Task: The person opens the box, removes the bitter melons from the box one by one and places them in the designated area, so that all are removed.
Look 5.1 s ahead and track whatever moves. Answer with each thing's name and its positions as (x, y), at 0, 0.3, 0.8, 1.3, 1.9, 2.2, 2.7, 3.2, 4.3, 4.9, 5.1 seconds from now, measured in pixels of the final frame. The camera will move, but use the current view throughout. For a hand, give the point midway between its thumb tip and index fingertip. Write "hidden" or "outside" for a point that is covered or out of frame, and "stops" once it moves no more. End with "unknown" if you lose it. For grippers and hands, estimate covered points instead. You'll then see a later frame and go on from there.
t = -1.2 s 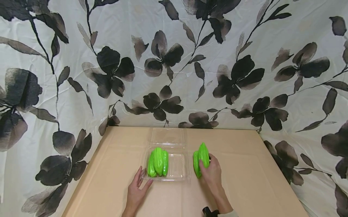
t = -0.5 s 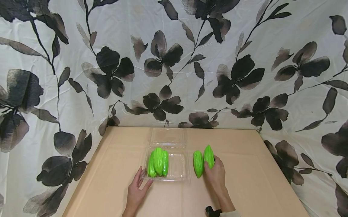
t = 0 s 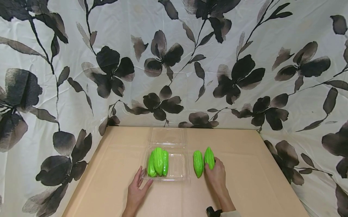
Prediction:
right hand: (210, 162) (210, 163) (210, 163) (210, 162) (210, 157) (209, 155) (205, 153) (201, 153) (184, 154) (173, 157) (170, 158)

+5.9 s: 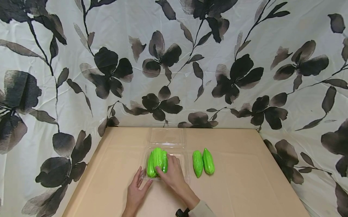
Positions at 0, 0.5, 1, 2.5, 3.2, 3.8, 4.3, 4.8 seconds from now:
green bitter melon: (158, 160) (158, 161) (158, 160) (172, 158) (179, 157) (190, 156) (200, 156) (208, 157)
right hand: (160, 161) (157, 164) (157, 163) (173, 162) (180, 161) (192, 160) (201, 159) (209, 161)

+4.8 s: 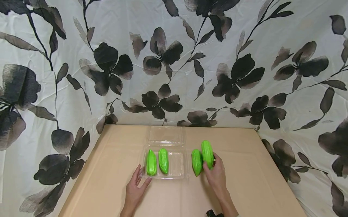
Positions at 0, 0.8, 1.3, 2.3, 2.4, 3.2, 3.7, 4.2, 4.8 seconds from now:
green bitter melon: (208, 155) (218, 156) (220, 158) (218, 161) stops
right hand: (209, 159) (220, 161) (222, 163) (220, 166) (220, 166) (221, 166) (222, 163) (220, 160) (211, 158)

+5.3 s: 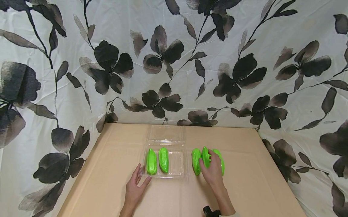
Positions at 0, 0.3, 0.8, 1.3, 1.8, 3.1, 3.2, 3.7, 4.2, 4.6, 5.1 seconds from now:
right hand: (204, 156) (199, 155) (191, 156) (186, 157) (180, 159) (169, 161) (168, 160) (166, 161) stops

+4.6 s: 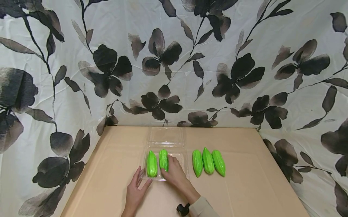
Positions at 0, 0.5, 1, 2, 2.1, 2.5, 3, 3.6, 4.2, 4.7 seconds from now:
green bitter melon: (164, 161) (163, 161) (164, 160) (167, 158) (167, 158) (169, 157) (172, 155) (178, 154) (185, 153) (192, 153)
right hand: (164, 163) (164, 163) (164, 163) (167, 161) (168, 161) (170, 160) (173, 159) (180, 158) (186, 157) (193, 156)

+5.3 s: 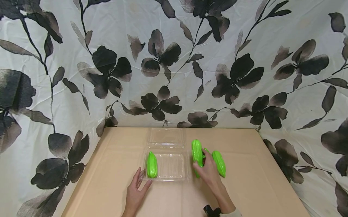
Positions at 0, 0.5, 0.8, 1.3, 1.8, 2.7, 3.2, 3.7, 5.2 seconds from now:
green bitter melon: (197, 153) (202, 154) (207, 153) (218, 154) (226, 156) (231, 159) (229, 162) stops
right hand: (199, 157) (204, 157) (209, 157) (219, 158) (228, 159) (233, 163) (232, 165) stops

